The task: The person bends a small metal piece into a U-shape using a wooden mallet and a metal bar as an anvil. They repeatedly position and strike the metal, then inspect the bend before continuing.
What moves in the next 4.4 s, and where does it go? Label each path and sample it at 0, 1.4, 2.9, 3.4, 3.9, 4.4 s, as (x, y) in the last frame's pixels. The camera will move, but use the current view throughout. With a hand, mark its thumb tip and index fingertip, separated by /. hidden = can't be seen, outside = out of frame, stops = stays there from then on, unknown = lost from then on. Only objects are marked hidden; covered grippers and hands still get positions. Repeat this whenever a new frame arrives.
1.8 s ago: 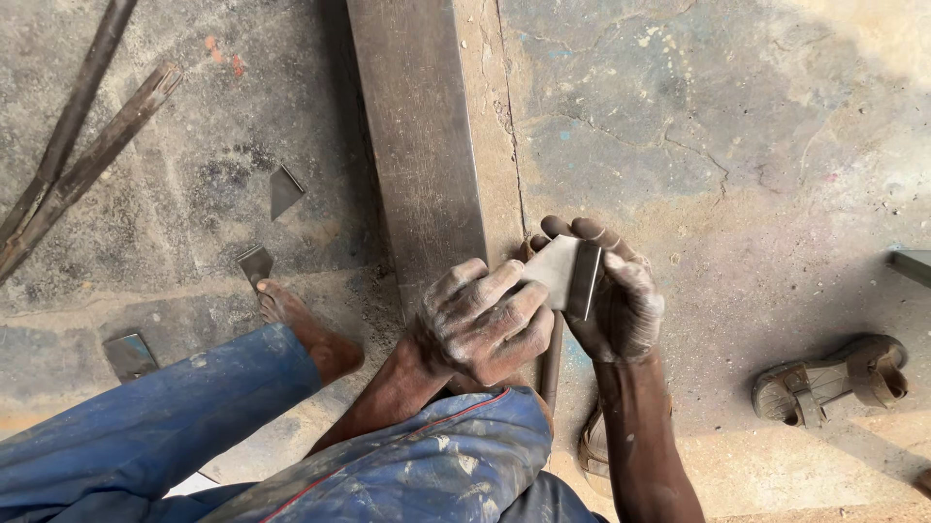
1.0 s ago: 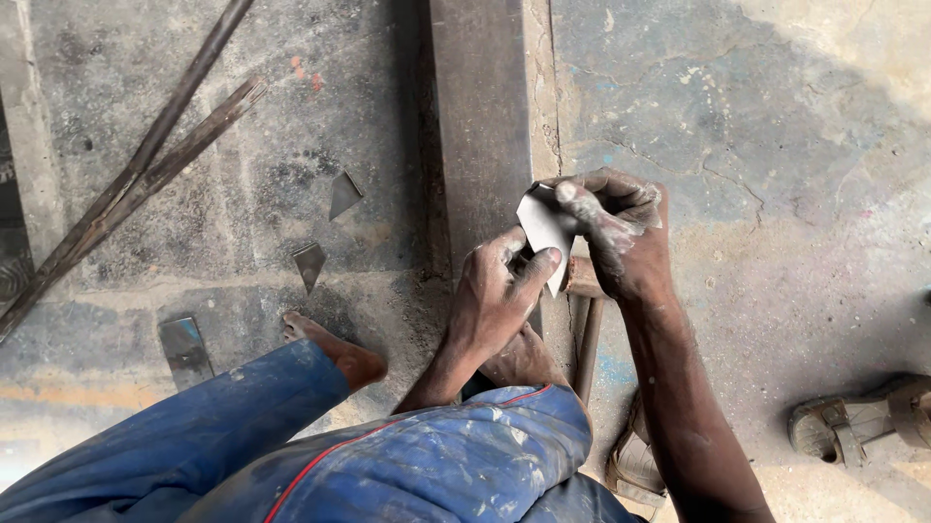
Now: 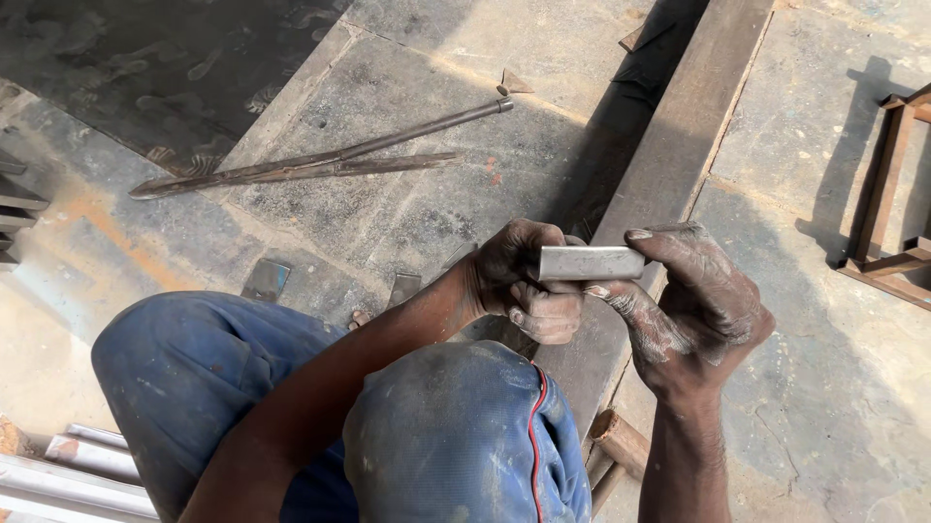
shiny bent sheet-metal piece: (588, 264) (564, 345) (559, 349) (548, 340) (589, 398) (577, 399)
wooden mallet: (617, 453) (883, 402) (869, 392) (884, 432) (714, 476) (670, 471)
left hand: (561, 254)/(552, 289) (550, 354)/(535, 351) (549, 355)/(528, 351) (543, 340)/(531, 333) (580, 394)/(592, 396) (614, 360)/(617, 324)
right hand: (594, 285)/(634, 240) (757, 461)/(740, 462) (733, 466)/(738, 483) (774, 506)/(775, 513) outside outside

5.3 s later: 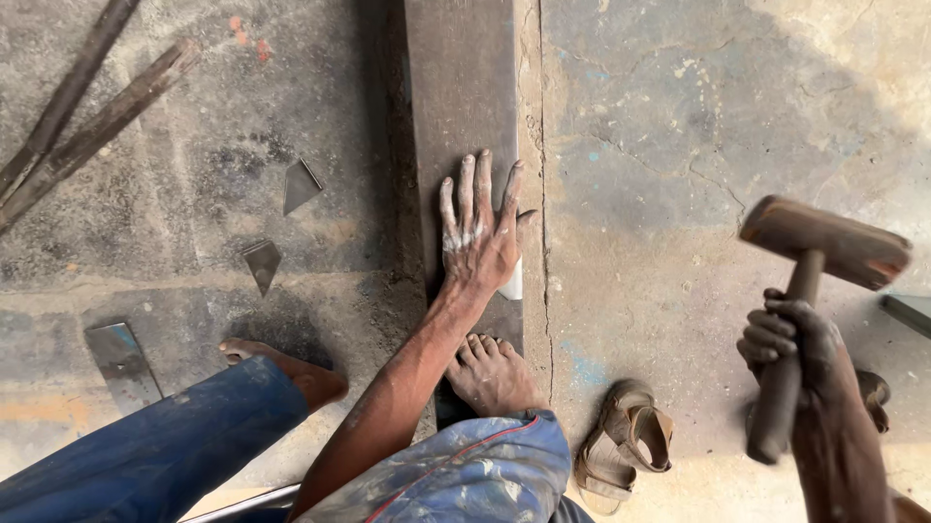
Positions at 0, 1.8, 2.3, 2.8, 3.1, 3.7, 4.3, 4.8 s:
shiny bent sheet-metal piece: (511, 282) (460, 195) (456, 213) (475, 211) (477, 207) (473, 208) stops
wooden mallet: (815, 261) hidden (630, 214) (632, 196) (570, 190) (680, 176) (703, 156) (601, 148)
left hand: (531, 212)/(516, 165) (459, 189)/(450, 192) (448, 231)/(443, 245) (465, 225)/(460, 242) (464, 217)/(458, 232) (464, 215)/(460, 240) (466, 215)/(456, 243) (466, 217)/(451, 246)

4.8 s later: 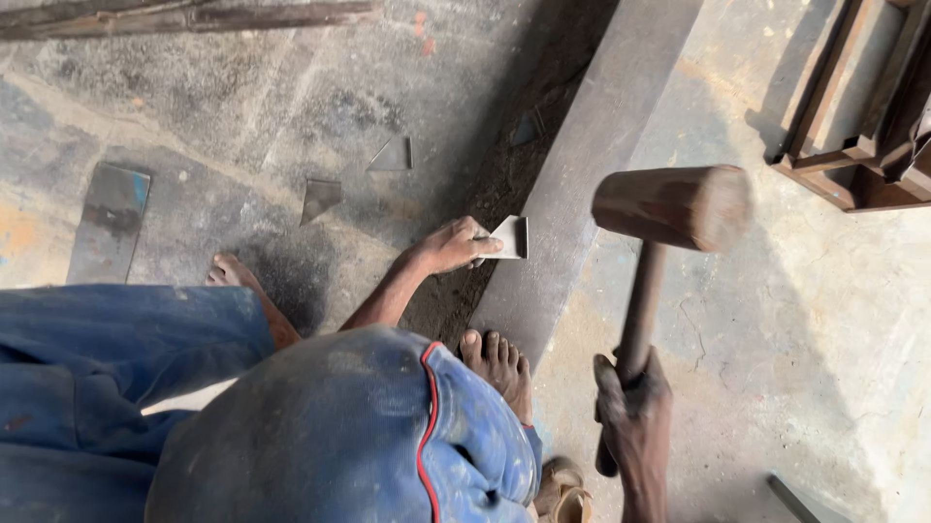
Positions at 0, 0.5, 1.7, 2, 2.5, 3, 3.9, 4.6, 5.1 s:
shiny bent sheet-metal piece: (508, 238) (515, 246) (508, 241) (515, 250) (500, 267) (495, 177) (430, 154) (426, 182) (414, 167)
wooden mallet: (662, 232) (559, 238) (602, 328) stops
left hand: (506, 244)/(478, 262) (510, 248)/(482, 264) (503, 249)/(491, 243) (488, 246)/(506, 238) (471, 264)/(499, 249) (495, 198)/(499, 185) (396, 143)/(391, 180) (397, 165)/(409, 193) (386, 150)/(394, 175)
right hand: (600, 364)/(611, 366) (564, 362)/(575, 363) (566, 387)/(582, 378) (577, 323)/(577, 305) (513, 287)/(526, 257) (522, 265)/(537, 245) (551, 259)/(560, 245) stops

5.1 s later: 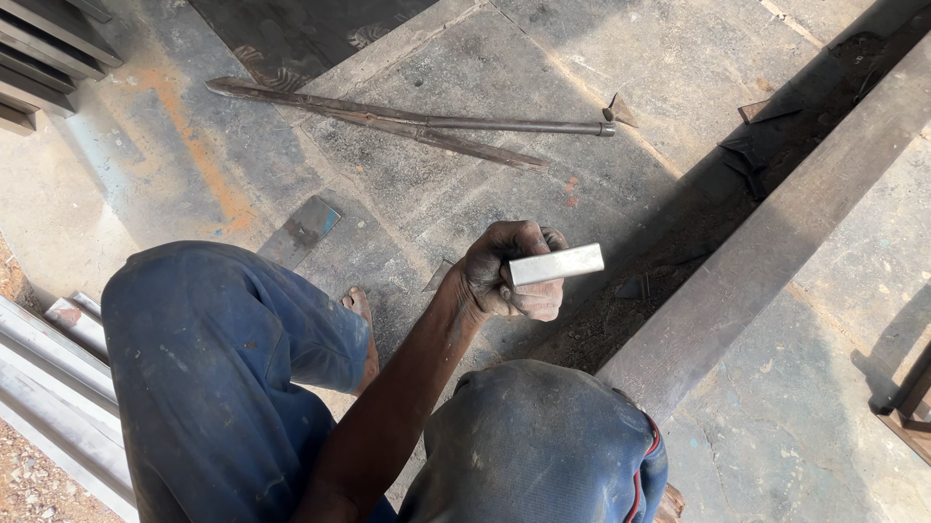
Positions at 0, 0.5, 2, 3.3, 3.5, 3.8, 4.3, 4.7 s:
shiny bent sheet-metal piece: (556, 266) (534, 194) (539, 184) (443, 150) (460, 164) (450, 278) (501, 279) (511, 282)
left hand: (539, 247)/(539, 265) (532, 200)/(511, 233) (546, 195)/(519, 224) (455, 162)/(452, 175) (461, 178)/(466, 189) (457, 278)/(449, 290) (497, 278)/(491, 282) (513, 291)/(504, 260)
right hand: (611, 403)/(623, 393) (608, 402)/(622, 391) (636, 379)/(629, 365) unknown

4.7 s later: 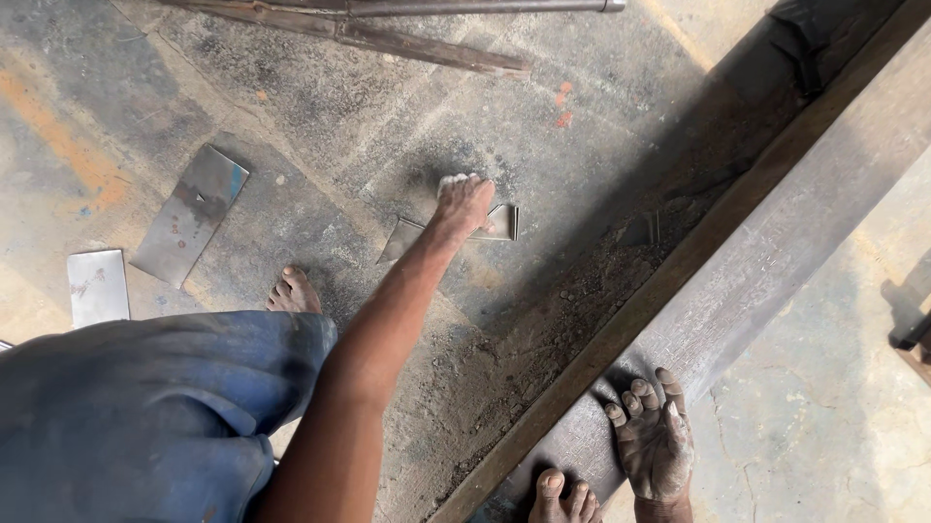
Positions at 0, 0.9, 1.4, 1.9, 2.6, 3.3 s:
shiny bent sheet-metal piece: (489, 222) (420, 237) (427, 229) (435, 230) (635, 236) (643, 248)
left hand: (492, 234)/(479, 196) (451, 236)/(400, 220) (451, 234)/(399, 211) (465, 239)/(429, 210) (635, 260)/(629, 224) (646, 272)/(643, 221)
right hand: (674, 406)/(660, 372) (679, 396)/(664, 373) (696, 404)/(680, 381) (681, 411)/(672, 377) (646, 372)/(657, 358) (643, 379)/(648, 373)

